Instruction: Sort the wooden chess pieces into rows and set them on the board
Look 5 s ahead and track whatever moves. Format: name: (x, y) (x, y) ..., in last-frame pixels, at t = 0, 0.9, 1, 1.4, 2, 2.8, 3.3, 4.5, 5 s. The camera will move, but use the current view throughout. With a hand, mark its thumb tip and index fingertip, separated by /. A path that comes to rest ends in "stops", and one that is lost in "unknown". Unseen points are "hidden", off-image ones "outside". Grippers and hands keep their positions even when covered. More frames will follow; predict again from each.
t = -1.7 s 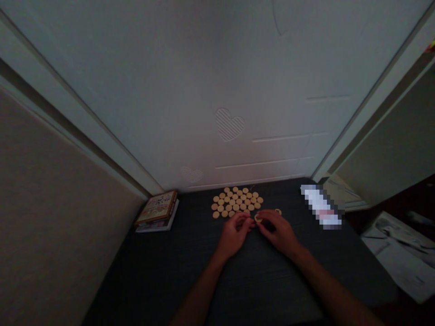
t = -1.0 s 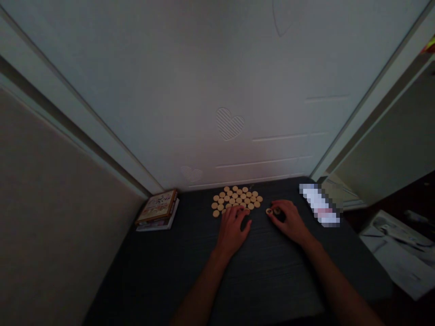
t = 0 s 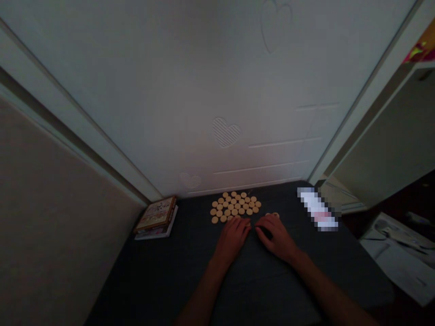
round wooden chess piece: (248, 225) (253, 229) (253, 229) (253, 228) (252, 230) (262, 217) hidden hidden (262, 216)
round wooden chess piece: hidden (237, 218) (237, 218) (237, 218) (237, 218) (237, 218) (238, 219) (241, 223) (246, 225)
left hand: (249, 228)/(252, 222) (253, 229)/(255, 228) (252, 229)/(255, 227) (252, 230)/(252, 227) (251, 227)/(251, 230) (233, 220)/(234, 216) (240, 224)/(242, 221) (242, 228)/(243, 224) (247, 228)/(247, 222)
right hand: (259, 230)/(255, 229) (254, 236)/(252, 225) (254, 235)/(252, 225) (255, 235)/(251, 227) (254, 236)/(251, 229) (266, 223)/(262, 218) (260, 226)/(255, 217) (255, 230)/(249, 222) (255, 233)/(250, 225)

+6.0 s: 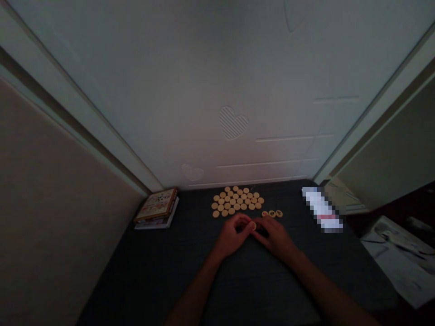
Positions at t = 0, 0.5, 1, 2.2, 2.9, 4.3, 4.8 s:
round wooden chess piece: (254, 225) (254, 227) (254, 224) (260, 216) stops
round wooden chess piece: (215, 214) (215, 214) (215, 214) (215, 214) (215, 214) (252, 232) (253, 231)
left hand: (254, 226)/(253, 223) (254, 225)/(250, 227) (255, 225)/(255, 223) (254, 223)/(255, 227) (251, 222)/(252, 225) (248, 239)/(250, 231) (253, 232)/(252, 230)
right hand: (254, 232)/(252, 224) (253, 233)/(251, 225) (256, 230)/(252, 220) (263, 221)/(260, 215) (261, 222)/(259, 216) (253, 238)/(248, 228) (253, 235)/(253, 236)

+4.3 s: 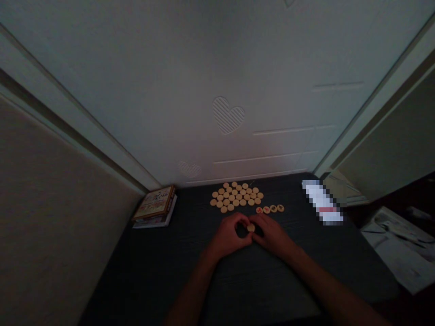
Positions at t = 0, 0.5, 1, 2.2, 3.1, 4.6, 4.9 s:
round wooden chess piece: (251, 228) (253, 227) (251, 225) (251, 226) (253, 213) stops
left hand: (248, 235)/(250, 226) (253, 227)/(251, 226) (252, 224)/(250, 221) (249, 224)/(247, 221) (234, 214)/(233, 213) (227, 214)/(226, 213) (228, 214)/(227, 211)
right hand: (253, 233)/(247, 224) (252, 231)/(252, 231) (252, 232)/(250, 225) (252, 231)/(245, 221) (254, 218)/(252, 213) (262, 216)/(262, 210) (264, 214)/(265, 206)

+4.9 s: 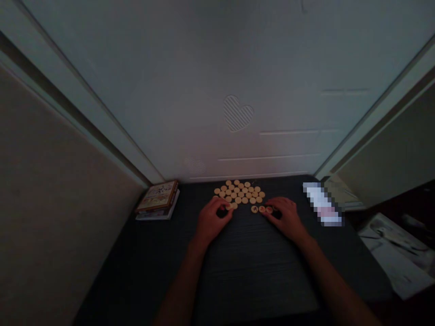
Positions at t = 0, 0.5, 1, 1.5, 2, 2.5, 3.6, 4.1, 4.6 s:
round wooden chess piece: (230, 207) (241, 214) (249, 212) (248, 209) (259, 222) (259, 221) (258, 220) (255, 216) (249, 212)
left hand: (231, 210)/(230, 207) (242, 217)/(244, 214) (250, 217)/(253, 212) (249, 213)/(248, 207) (259, 225)/(256, 222) (256, 222)/(253, 223) (259, 226)/(261, 217) (255, 220)/(257, 213) (249, 213)/(249, 212)
right hand: (266, 213)/(267, 205) (269, 211)/(269, 205) (269, 211)/(269, 206) (271, 209)/(271, 201) (257, 225)/(255, 221) (256, 225)/(256, 228) (261, 216)/(260, 232) (258, 220)/(259, 228) (258, 223)/(260, 230)

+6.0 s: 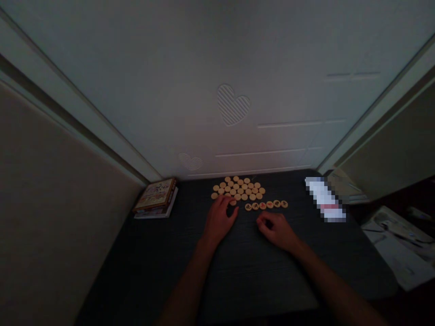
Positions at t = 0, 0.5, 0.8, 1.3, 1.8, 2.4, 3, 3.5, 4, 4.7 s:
round wooden chess piece: (233, 203) (233, 204) (235, 206) (237, 214) (244, 229) (248, 229) (250, 227) stops
left hand: (237, 209)/(238, 201) (236, 208)/(236, 205) (235, 209)/(236, 208) (238, 216)/(241, 213) (247, 232)/(248, 230) (250, 233)/(250, 230) (250, 229)/(250, 228) (249, 231)/(251, 225) stops
right hand: (258, 222)/(261, 229) (258, 223)/(261, 229) (254, 226)/(257, 229) (255, 226)/(255, 227) (254, 227)/(254, 230) (251, 239)/(252, 234) (250, 234)/(249, 227) (253, 228)/(249, 225) (253, 226)/(251, 229) (252, 228)/(251, 235)

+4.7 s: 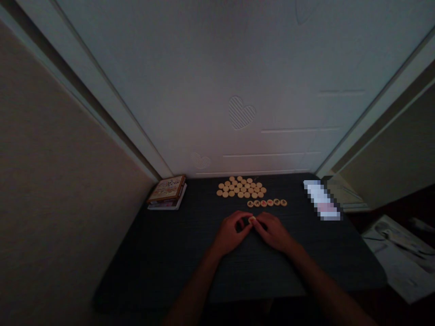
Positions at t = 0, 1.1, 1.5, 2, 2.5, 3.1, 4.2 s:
round wooden chess piece: (251, 219) (242, 214) (243, 205) stops
round wooden chess piece: (231, 194) (231, 194) (231, 194) (231, 194) (232, 194) (232, 205) (247, 215)
left hand: (251, 226)/(253, 217) (244, 220)/(242, 210) (243, 210)/(245, 206) (243, 209)/(245, 204) (235, 203)/(236, 195) (235, 211)/(236, 209) (248, 223)/(251, 217)
right hand: (253, 222)/(252, 228) (257, 218)/(257, 228) (258, 217)/(257, 227) (259, 216)/(256, 227) (259, 216)/(257, 226) (258, 217)/(255, 218) (257, 220)/(252, 218)

